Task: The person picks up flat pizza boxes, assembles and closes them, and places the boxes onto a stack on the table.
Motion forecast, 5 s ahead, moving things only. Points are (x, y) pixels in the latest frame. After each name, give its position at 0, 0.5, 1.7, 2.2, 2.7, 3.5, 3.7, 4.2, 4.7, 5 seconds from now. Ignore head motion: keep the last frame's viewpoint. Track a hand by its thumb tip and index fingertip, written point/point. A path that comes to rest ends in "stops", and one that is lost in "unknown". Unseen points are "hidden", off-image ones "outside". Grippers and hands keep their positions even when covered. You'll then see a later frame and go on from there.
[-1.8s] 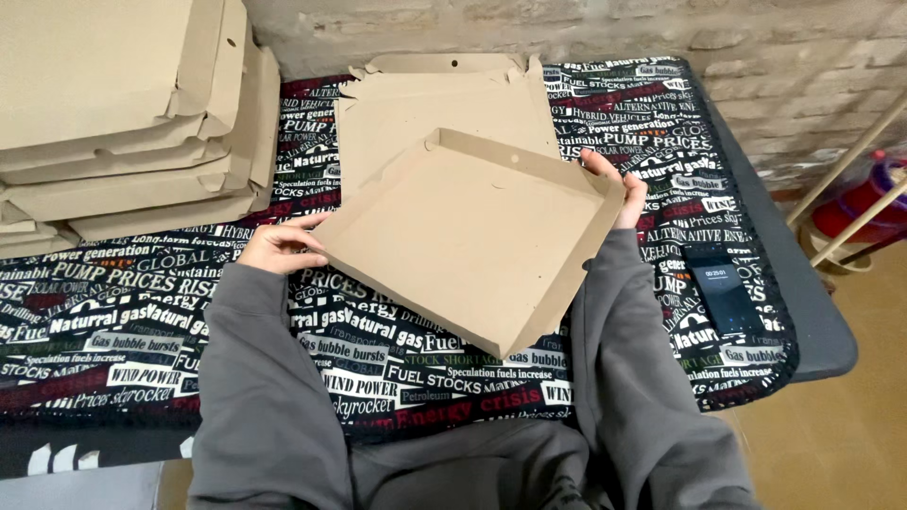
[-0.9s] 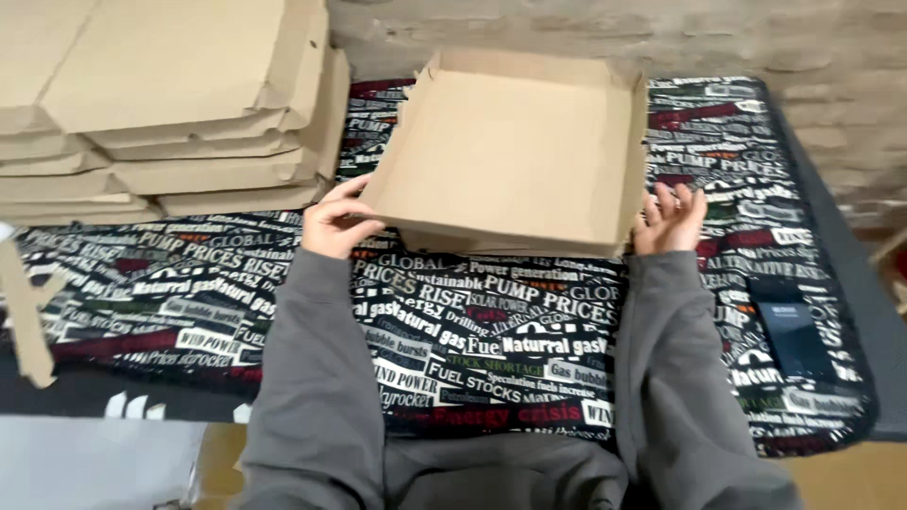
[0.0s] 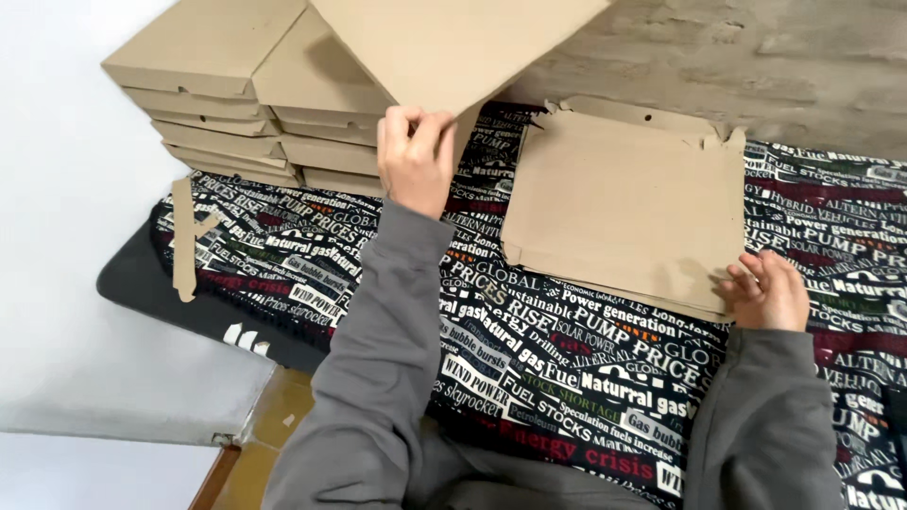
brown cardboard pizza box half: (453, 35) (413, 52) stops
brown cardboard pizza box half: (626, 210) (626, 210) (624, 191) (630, 192) (641, 177) (625, 219) (647, 213) (653, 211) (653, 220) (648, 214)
left hand: (451, 120)/(448, 117) (493, 168)/(496, 148) (530, 242)/(538, 239) (537, 253)/(540, 249) (505, 218)/(506, 214) (519, 222)/(513, 219) (584, 306)/(579, 268) (556, 297)/(569, 279) (571, 289)/(576, 277) (562, 279)/(562, 271)
right hand: (768, 254)/(767, 253) (717, 260)/(744, 236) (756, 264)/(761, 245) (740, 266)/(732, 257) (710, 270)/(772, 224) (664, 286)/(678, 273) (652, 280)/(673, 272) (643, 281)/(667, 282) (616, 293)/(637, 292) (622, 289)/(635, 266)

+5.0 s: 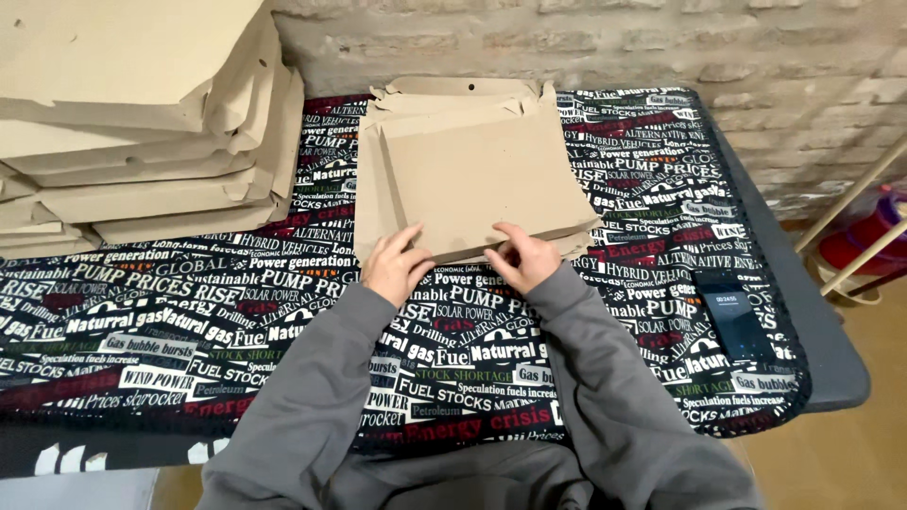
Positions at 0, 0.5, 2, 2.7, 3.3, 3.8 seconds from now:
brown cardboard pizza box half: (479, 181) (462, 174) (502, 240) (503, 243) (464, 203) (443, 183)
left hand: (432, 261)/(431, 253) (349, 241)/(341, 234) (349, 267)/(346, 258) (350, 268)/(347, 258) (352, 254)/(345, 245) (350, 240)/(345, 220)
right hand: (488, 253)/(493, 229) (639, 191)/(632, 190) (653, 193)/(644, 179) (647, 203)/(626, 196) (645, 189)/(622, 190) (519, 248)/(510, 217)

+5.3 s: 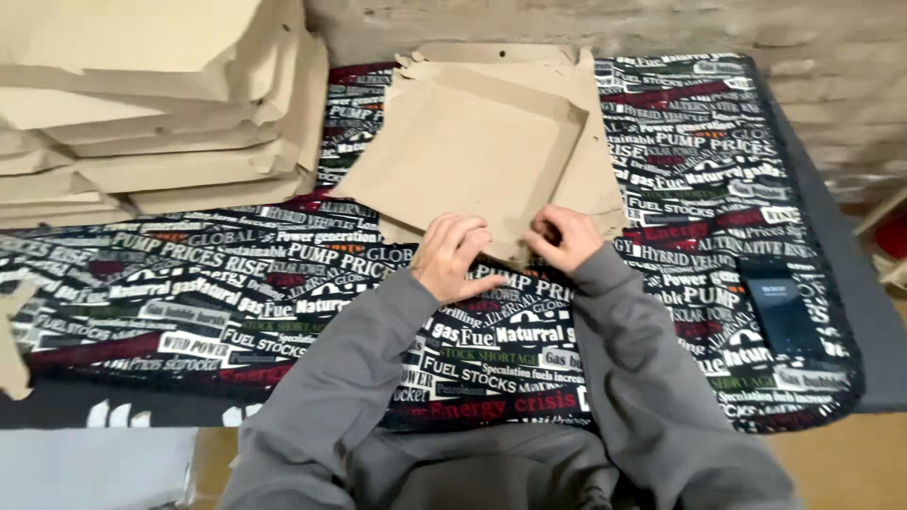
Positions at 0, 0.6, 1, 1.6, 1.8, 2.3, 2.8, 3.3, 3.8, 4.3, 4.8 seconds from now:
brown cardboard pizza box half: (128, 35) (134, 5) outside (516, 116) (498, 160) (490, 159) (485, 158) (486, 139) (483, 145) (434, 217) (424, 250)
brown cardboard pizza box half: (465, 163) (474, 174) (511, 184) (511, 184) hidden hidden hidden hidden hidden hidden hidden
left hand: (509, 281)/(491, 238) (222, 65)/(236, 74) (319, 74)/outside (417, 190)/(396, 188) (401, 213)/(376, 228) (405, 215)/(377, 215) (404, 217)/(379, 216) (399, 241)/(376, 188) (392, 225)/(370, 188) (302, 192)/(321, 178) (279, 194)/(284, 175)
right hand: (523, 235)/(536, 231) (585, 216)/(580, 185) (606, 185)/(618, 155) (608, 186)/(612, 173) (579, 206)/(595, 203) (568, 205)/(585, 206) (568, 198)/(577, 194) (583, 185)/(576, 184) (574, 185)/(574, 184) (553, 214)/(542, 199) (535, 241)/(525, 217)

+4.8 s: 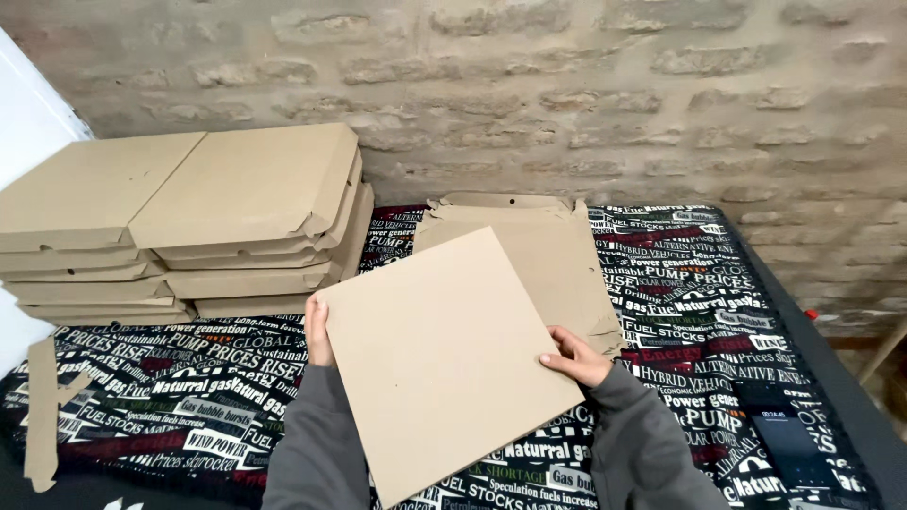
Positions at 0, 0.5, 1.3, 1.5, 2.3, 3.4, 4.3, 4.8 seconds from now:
brown cardboard pizza box half: (442, 357) (443, 356) (439, 360) (440, 363) (441, 389) (480, 299) (88, 198) (91, 185)
left hand: (324, 305)/(330, 290) (291, 318)/(337, 287) (288, 314)/(323, 290) (315, 305)/(335, 297) (322, 310)/(333, 281) (435, 368)/(414, 316) (157, 226)/(75, 219) (170, 259)/(166, 225)
right hand: (542, 356)/(533, 334) (540, 330)/(535, 316) (540, 329)/(534, 322) (540, 331)/(531, 325) (530, 347)/(524, 330) (590, 289)/(579, 275) (596, 309)/(566, 301) (593, 312)/(565, 303)

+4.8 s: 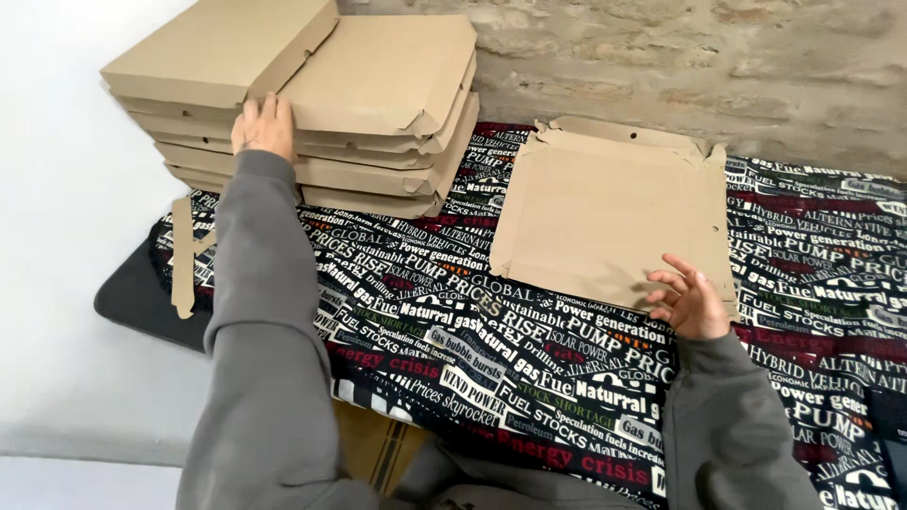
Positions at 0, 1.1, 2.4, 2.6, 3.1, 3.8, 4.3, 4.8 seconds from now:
brown cardboard pizza box half: (227, 50) (311, 82) stops
brown cardboard pizza box half: (616, 220) (618, 204) (615, 211) (600, 217) (581, 217) (593, 216) (601, 219) (586, 182)
left hand: (283, 140)/(282, 105) (494, 266)/(502, 256) (523, 257)/(523, 245) (489, 234)/(491, 226) (543, 297)/(546, 282) (570, 305)/(542, 287) (571, 316)/(563, 285) (544, 264)/(541, 261)
right hand: (701, 271)/(666, 255) (643, 285)/(644, 280) (628, 289)/(627, 284) (691, 269)/(690, 256) (611, 308)/(605, 285) (590, 301)/(589, 300) (588, 303)/(585, 291) (598, 307)/(606, 305)

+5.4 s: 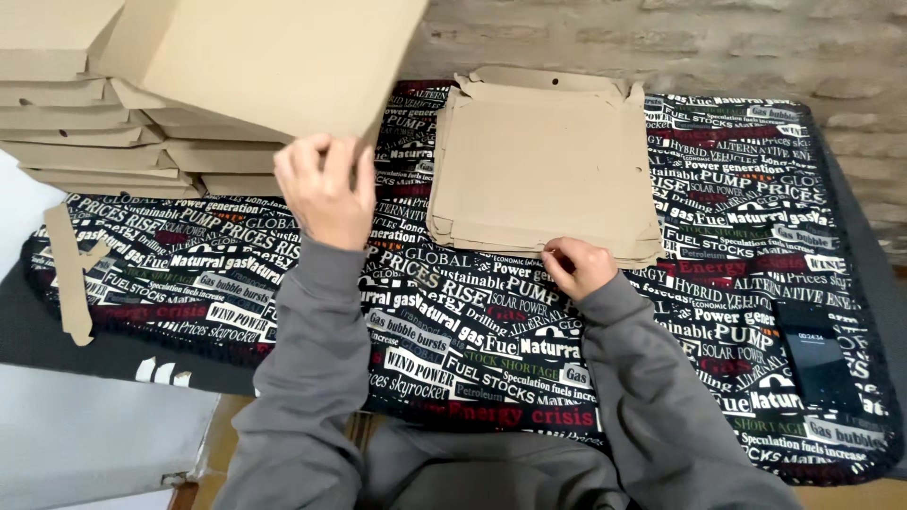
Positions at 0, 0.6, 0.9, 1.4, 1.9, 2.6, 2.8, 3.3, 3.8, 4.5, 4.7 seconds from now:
brown cardboard pizza box half: (269, 57) (220, 46) stops
brown cardboard pizza box half: (541, 167) (541, 167) (538, 166) (547, 179) (515, 196) (519, 178) (520, 176) (521, 176) (521, 179) (544, 233) (545, 231)
left hand: (364, 146)/(353, 152) (431, 216)/(430, 205) (439, 220)/(439, 216) (456, 219)/(453, 216) (444, 237)/(451, 211) (442, 248)/(440, 213) (406, 235)/(406, 227) (432, 224)/(430, 221) (438, 227)/(437, 218) (412, 246)/(413, 235) (413, 244)/(414, 233)
right hand: (541, 254)/(543, 249) (546, 252)/(546, 233) (547, 254)/(547, 235) (543, 257)/(540, 237) (543, 260)/(529, 267) (559, 250)/(554, 241) (573, 241)/(571, 232) (573, 244)/(569, 235) (563, 237)/(568, 224) (685, 198)/(694, 199) (710, 204)/(703, 182)

